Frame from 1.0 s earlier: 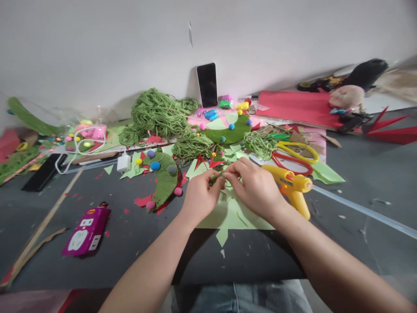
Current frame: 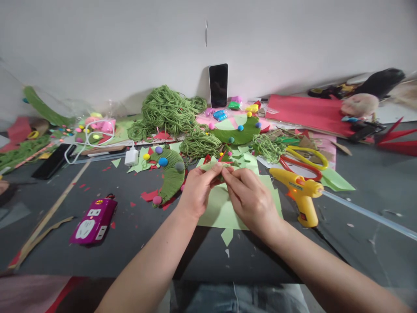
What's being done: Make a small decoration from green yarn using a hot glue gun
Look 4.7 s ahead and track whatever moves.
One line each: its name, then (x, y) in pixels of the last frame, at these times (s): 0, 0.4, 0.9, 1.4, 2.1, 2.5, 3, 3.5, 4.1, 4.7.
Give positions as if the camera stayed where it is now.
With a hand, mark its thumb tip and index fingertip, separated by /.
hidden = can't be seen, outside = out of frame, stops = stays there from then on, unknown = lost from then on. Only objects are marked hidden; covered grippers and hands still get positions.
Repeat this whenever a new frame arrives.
small yarn-wrapped green paper piece: (213, 168) (211, 167) (213, 168) (215, 172) (218, 172) (214, 168) (212, 166) (199, 163) (221, 162) (215, 169)
green yarn strand: (223, 170) (219, 172) (227, 181) (230, 180) (233, 182) (230, 178) (225, 177) (213, 168) (233, 179) (229, 180)
left hand: (225, 164)/(229, 169) (221, 162)/(222, 165) (222, 164)/(223, 169) (230, 167)/(225, 177) (230, 168)/(224, 178) (226, 165)/(225, 171) (223, 163)/(223, 168) (201, 151)/(200, 154) (231, 157)/(227, 168) (227, 163)/(227, 167)
right hand: (230, 182)/(215, 169) (225, 183)/(216, 174) (226, 173)/(224, 176) (233, 172)/(232, 175) (234, 171)/(238, 176) (231, 170)/(230, 168) (225, 175)/(225, 170) (235, 187)/(230, 181) (233, 170)/(225, 161) (228, 168)/(231, 175)

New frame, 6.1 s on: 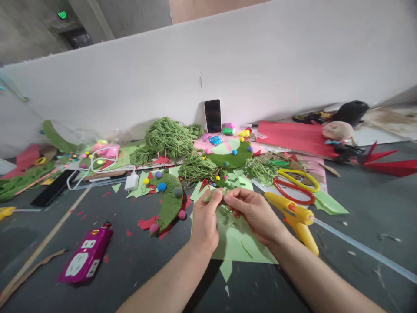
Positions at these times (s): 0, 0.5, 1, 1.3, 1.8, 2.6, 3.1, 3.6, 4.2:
small yarn-wrapped green paper piece: (216, 195) (214, 195) (217, 194) (217, 195) (213, 193) (220, 200) (222, 202) (217, 194) (215, 194)
left hand: (222, 189)/(223, 191) (221, 190)/(222, 195) (226, 192)/(228, 189) (229, 193)/(229, 195) (225, 190)/(225, 195) (235, 206)/(230, 213) (238, 210)/(229, 212) (232, 197)/(224, 202) (230, 197)/(226, 198)
right hand: (225, 196)/(228, 201) (222, 199)/(222, 202) (227, 196)/(233, 203) (229, 198)/(233, 203) (227, 199)/(225, 200) (233, 201)/(231, 205) (233, 200)/(231, 206) (230, 197)/(234, 207) (235, 193)/(229, 189)

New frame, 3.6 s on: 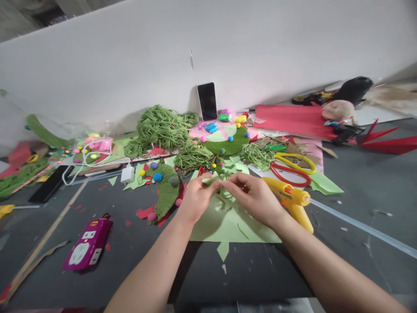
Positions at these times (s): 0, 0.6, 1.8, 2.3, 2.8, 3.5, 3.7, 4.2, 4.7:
yellow hot glue gun: (293, 197) (293, 197) (293, 197) (302, 206) (280, 227) (280, 232) (280, 232) (280, 235) (296, 197)
left hand: (226, 183)/(219, 188) (224, 182)/(221, 184) (218, 176)/(217, 184) (218, 178)/(212, 189) (221, 180)/(212, 193) (226, 182)/(219, 192) (227, 182)/(222, 192) (225, 182)/(220, 193) (211, 172)/(210, 180)
right hand: (225, 182)/(229, 192) (230, 179)/(224, 175) (294, 231)/(309, 236) (282, 216)/(279, 204) (258, 232)/(258, 227) (259, 237)/(262, 237) (259, 238)/(263, 238) (259, 236)/(268, 243) (282, 204)/(281, 194)

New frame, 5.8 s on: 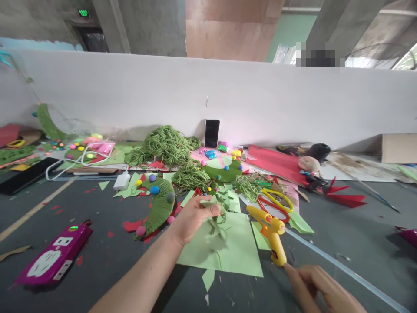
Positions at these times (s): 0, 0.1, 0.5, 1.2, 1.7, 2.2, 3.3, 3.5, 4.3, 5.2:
small yarn-wrapped green paper piece: (210, 203) (212, 208) (208, 204) (215, 209) (211, 205) (206, 202) (218, 216) (218, 216) (218, 214) (210, 200)
green yarn strand: (219, 219) (219, 223) (217, 219) (224, 221) (221, 217) (216, 214) (230, 215) (231, 216) (230, 215) (220, 216)
left hand: (222, 206)/(217, 214) (226, 217)/(219, 222) (221, 212)/(216, 216) (230, 215)/(218, 223) (226, 203)/(219, 210) (219, 199)/(215, 205) (231, 215)/(230, 220) (231, 219)/(230, 222) (230, 214)/(229, 221) (218, 197)/(214, 203)

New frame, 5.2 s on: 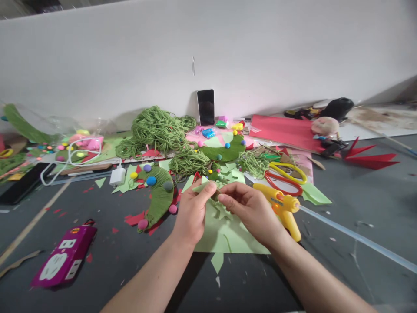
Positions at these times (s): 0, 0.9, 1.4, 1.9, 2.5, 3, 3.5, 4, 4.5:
small yarn-wrapped green paper piece: (207, 188) (215, 194) (218, 196) (218, 196) (207, 189) (202, 187) (203, 187) (209, 192) (208, 190)
green yarn strand: (220, 204) (224, 204) (228, 205) (230, 201) (217, 202) (215, 202) (219, 198) (223, 202) (222, 203)
left hand: (216, 183)/(213, 190) (229, 200)/(223, 207) (234, 201)/(227, 207) (227, 198)/(221, 205) (219, 187)/(220, 192) (216, 187)/(214, 198) (214, 183)/(211, 195) (221, 187)/(217, 199) (220, 186)/(217, 198)
right hand: (217, 195)/(218, 195) (228, 197)/(226, 200) (230, 194)/(229, 199) (230, 193)/(236, 205) (226, 202)/(219, 195) (225, 208)/(215, 194) (229, 196)/(226, 191) (228, 189)/(226, 195) (223, 191)/(219, 187)

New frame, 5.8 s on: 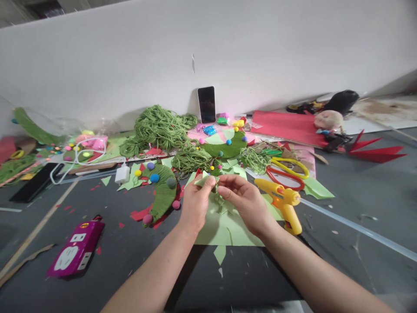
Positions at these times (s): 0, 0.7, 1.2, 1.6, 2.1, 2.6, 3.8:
small yarn-wrapped green paper piece: (207, 181) (207, 182) (206, 183) (210, 184) (218, 190) (208, 184) (204, 183)
green yarn strand: (220, 197) (220, 196) (220, 194) (221, 194) (230, 192) (221, 197) (218, 193)
left hand: (214, 177)/(214, 185) (217, 178)/(217, 184) (216, 179)/(214, 188) (219, 181)/(221, 187) (230, 189)/(232, 194) (220, 180)/(217, 191) (216, 178)/(214, 186)
right hand: (217, 189)/(218, 181) (218, 189)/(218, 181) (222, 187)/(223, 188) (227, 190)/(224, 189) (230, 183)/(230, 190) (225, 191)/(219, 187) (225, 192)/(222, 183)

